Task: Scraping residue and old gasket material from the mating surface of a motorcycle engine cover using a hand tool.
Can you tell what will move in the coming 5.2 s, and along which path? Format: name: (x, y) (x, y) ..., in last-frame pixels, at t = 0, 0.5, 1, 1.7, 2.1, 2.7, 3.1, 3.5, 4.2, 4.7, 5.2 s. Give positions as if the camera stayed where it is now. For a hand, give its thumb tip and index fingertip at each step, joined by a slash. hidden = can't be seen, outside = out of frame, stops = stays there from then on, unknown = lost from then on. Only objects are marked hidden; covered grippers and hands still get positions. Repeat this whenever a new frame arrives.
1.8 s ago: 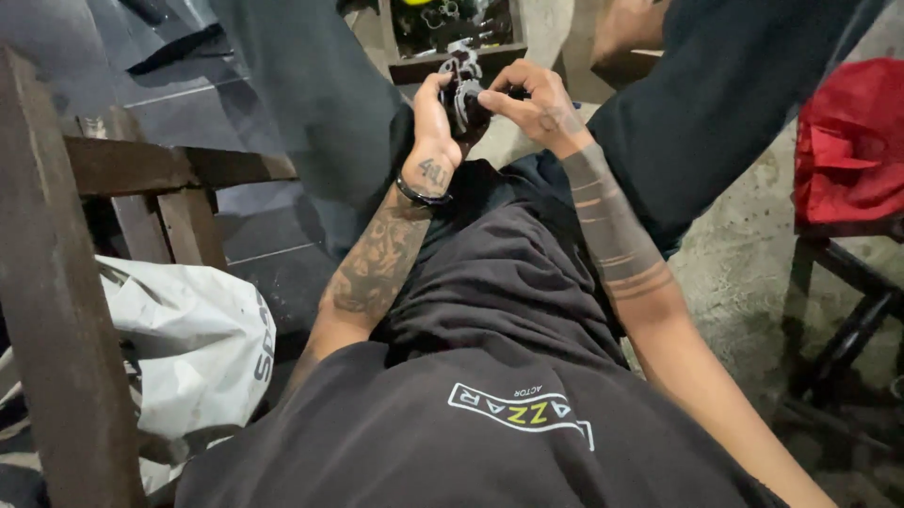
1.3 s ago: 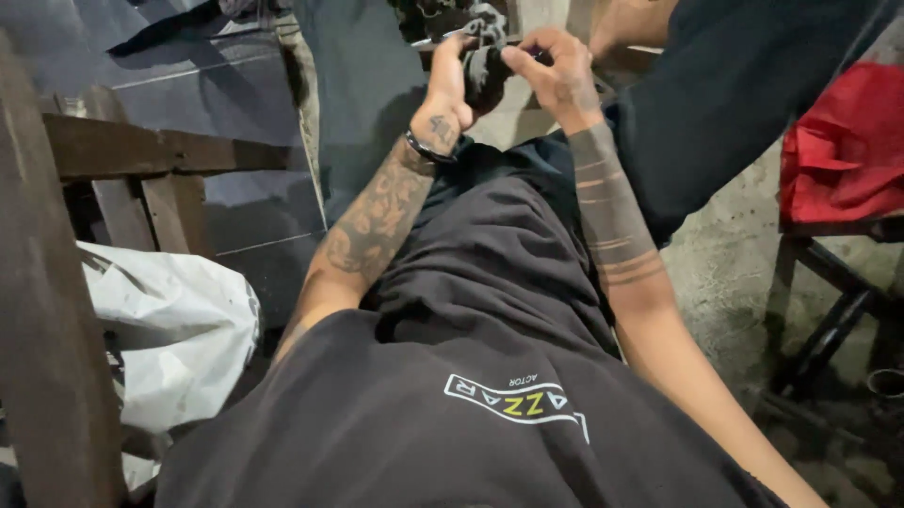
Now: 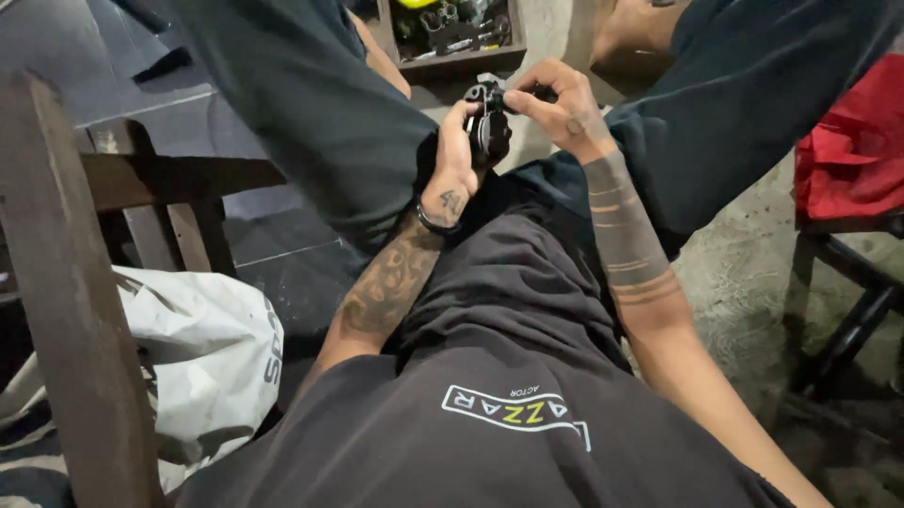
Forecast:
black and silver metal engine part: (487, 121) (489, 109) (468, 104) (480, 114) (476, 113) stops
small dark-handled scraping tool: (537, 93) (536, 85) (521, 102) (518, 95) (518, 104) (513, 111) (519, 101) (523, 98) (519, 112) (524, 104) (518, 111)
left hand: (468, 104)/(487, 110) (468, 89)/(491, 95) (446, 83)/(467, 87) (461, 99)/(480, 104) (455, 97)/(476, 102) stops
right hand: (511, 100)/(517, 96) (511, 96)/(522, 84) (492, 118)/(504, 105) (496, 115)/(503, 101) (496, 123)/(500, 108) (490, 129)/(496, 113) (495, 116)/(504, 104) (500, 113)/(508, 99) (493, 132)/(498, 115) (501, 119)/(505, 107) (492, 130)/(495, 117)

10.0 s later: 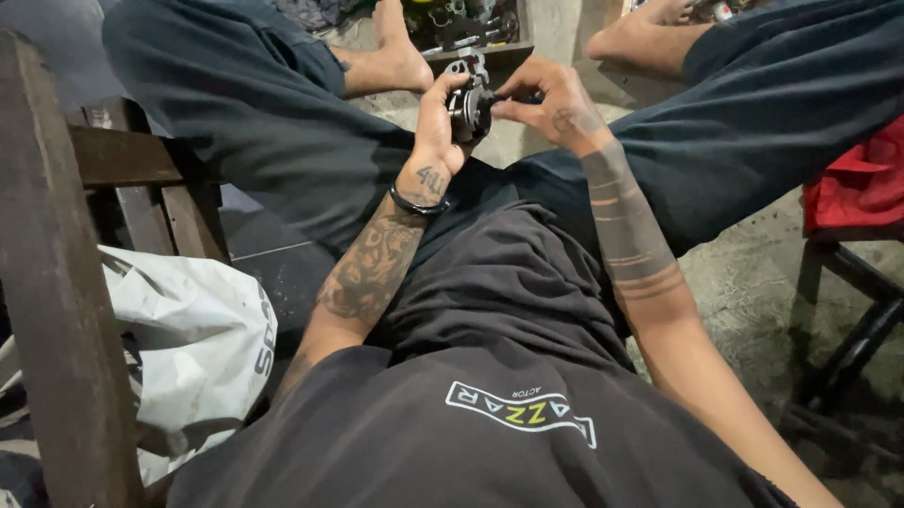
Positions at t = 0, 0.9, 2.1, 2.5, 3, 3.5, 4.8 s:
small dark-handled scraping tool: (523, 97) (521, 97) (517, 103) (518, 103) (523, 94) (510, 96) (504, 102)
right hand: (496, 112)/(503, 99) (492, 112)/(500, 101) (488, 117)/(496, 108) (491, 114)/(497, 108) (496, 103)/(504, 97) (463, 140)/(491, 46) (449, 123)/(493, 94)

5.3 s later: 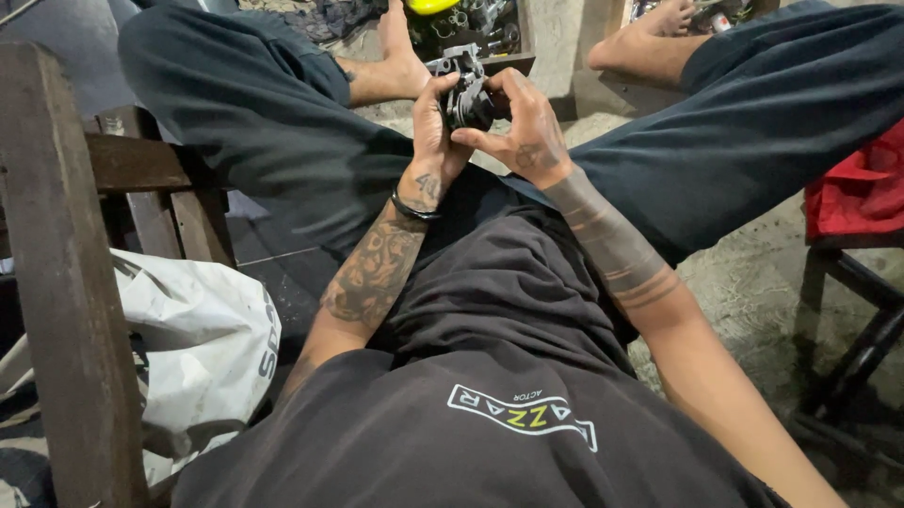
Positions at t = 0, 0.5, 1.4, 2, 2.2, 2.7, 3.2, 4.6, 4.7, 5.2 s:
right hand: (454, 139)/(486, 95) (457, 143)/(482, 89) (457, 139)/(487, 93) (463, 141)/(480, 82) (469, 143)/(476, 81) (467, 144)/(480, 82) (460, 142)/(481, 80) stops

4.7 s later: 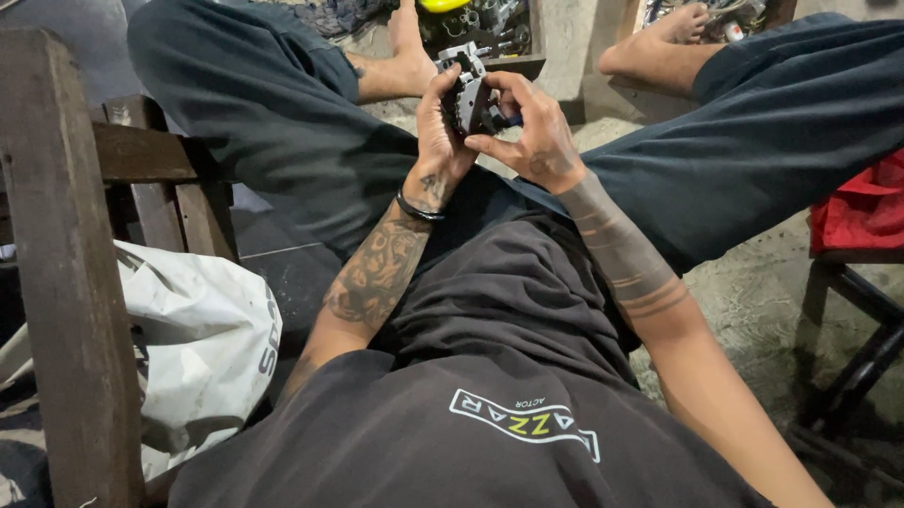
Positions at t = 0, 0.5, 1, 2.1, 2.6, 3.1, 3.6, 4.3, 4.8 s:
left hand: (452, 72)/(470, 66) (455, 72)/(477, 68) (458, 72)/(477, 69) (458, 72)/(479, 72) (465, 76)/(479, 72) (459, 74)/(480, 75) (477, 81)/(475, 59) (465, 79)/(486, 75) (464, 78)/(483, 79)
right hand: (466, 146)/(487, 82) (465, 139)/(492, 78) (466, 130)/(499, 83) (469, 128)/(501, 86) (470, 120)/(502, 93) (466, 135)/(495, 86) (483, 120)/(493, 110) (476, 148)/(501, 94) (469, 144)/(498, 93)

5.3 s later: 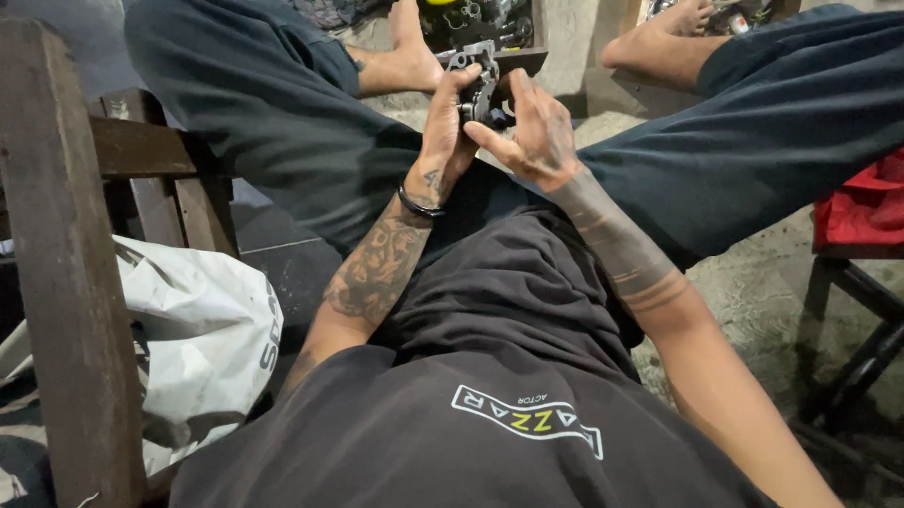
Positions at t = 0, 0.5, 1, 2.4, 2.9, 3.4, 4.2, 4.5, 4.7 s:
black and silver metal engine part: (477, 89) (478, 88) (480, 85) (477, 90) (453, 88) (474, 92) (501, 104) (507, 110) (493, 100)
left hand: (468, 71)/(485, 71) (469, 74)/(481, 70) (475, 78)/(481, 54) (477, 82)/(472, 56) (422, 67)/(452, 58) (450, 64)/(479, 68) (476, 75)/(502, 79) (509, 103)/(506, 77) (505, 91)/(486, 63)
right hand: (472, 125)/(503, 88) (469, 135)/(494, 77) (473, 126)/(496, 87) (487, 114)/(484, 112) (475, 132)/(487, 98) (517, 107)/(517, 77) (531, 63)/(523, 62) (557, 36)/(553, 63) (532, 69)/(514, 87)

